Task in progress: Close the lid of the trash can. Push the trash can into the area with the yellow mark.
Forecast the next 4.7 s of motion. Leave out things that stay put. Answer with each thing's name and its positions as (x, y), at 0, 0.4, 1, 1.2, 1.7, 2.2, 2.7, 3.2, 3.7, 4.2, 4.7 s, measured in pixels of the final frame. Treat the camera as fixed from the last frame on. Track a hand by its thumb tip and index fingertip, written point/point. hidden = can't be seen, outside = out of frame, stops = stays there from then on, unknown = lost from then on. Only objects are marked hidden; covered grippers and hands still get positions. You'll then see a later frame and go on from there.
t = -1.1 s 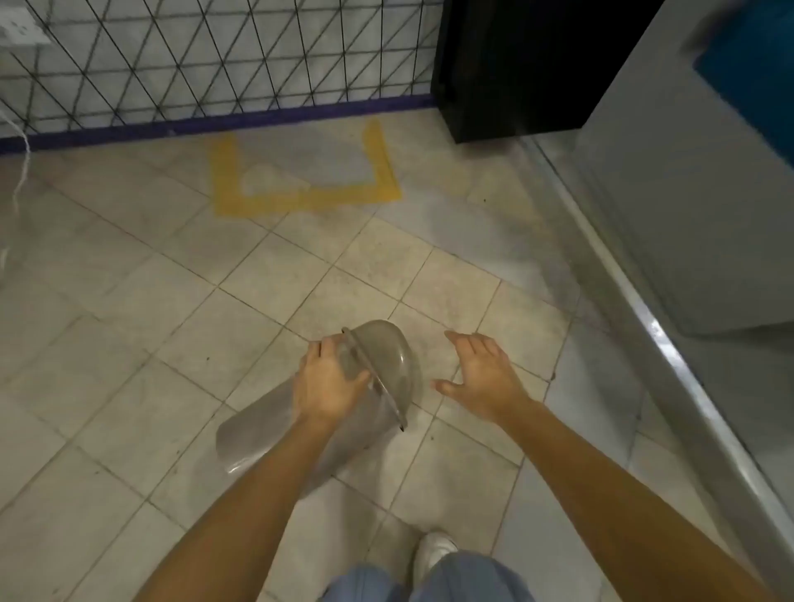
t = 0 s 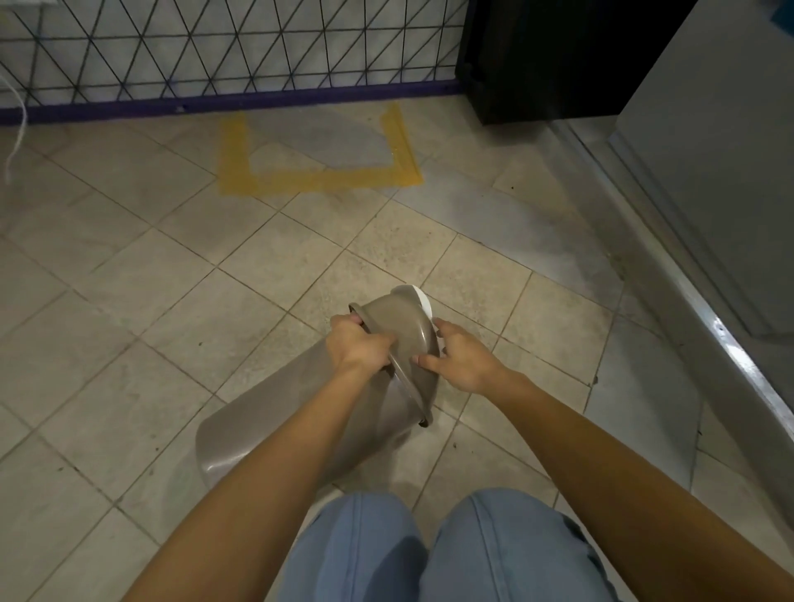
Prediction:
beige trash can with white swing lid: (329, 395) (342, 367) (364, 351) (357, 347) (357, 337) (355, 335) (352, 338) (352, 339) (355, 322) (358, 277) (361, 248)
left hand: (389, 338)/(366, 322) (372, 301)/(359, 295) (336, 308)/(323, 287) (316, 307)/(306, 288) (278, 298)/(285, 278) (264, 318)/(273, 289) (265, 323)/(265, 297) (254, 347)/(259, 302) (328, 399)/(272, 292) (331, 340)/(289, 266) (328, 304)/(324, 291)
right hand: (410, 355)/(431, 316) (408, 306)/(434, 276) (458, 287)/(467, 307) (455, 287)/(452, 316) (432, 299)/(424, 323) (421, 306)/(428, 322) (413, 317)/(434, 308) (395, 416)/(425, 283) (397, 390)/(431, 263) (403, 329)/(430, 243) (405, 292)/(424, 231)

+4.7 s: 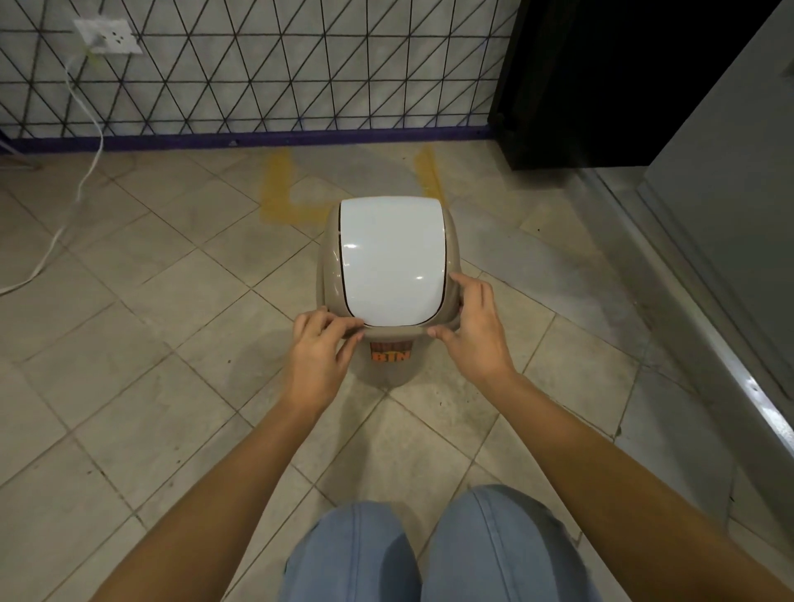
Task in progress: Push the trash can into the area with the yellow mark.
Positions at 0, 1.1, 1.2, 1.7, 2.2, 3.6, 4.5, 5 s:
beige trash can with white swing lid: (391, 285) (370, 217) (367, 210) (358, 182) (359, 160) (353, 102) (350, 74) (349, 63)
left hand: (356, 336)/(354, 324) (342, 263)/(339, 254) (338, 257)/(336, 247) (330, 222)/(329, 215) (334, 194)/(333, 187) (332, 133)/(332, 127) (334, 105)/(318, 75) (332, 86)/(311, 53)
right hand: (429, 330)/(452, 274) (406, 257)/(422, 210) (403, 249)/(420, 204) (389, 223)/(413, 183) (388, 192)/(413, 163) (378, 133)/(397, 85) (371, 100)/(388, 59) (368, 85)/(384, 47)

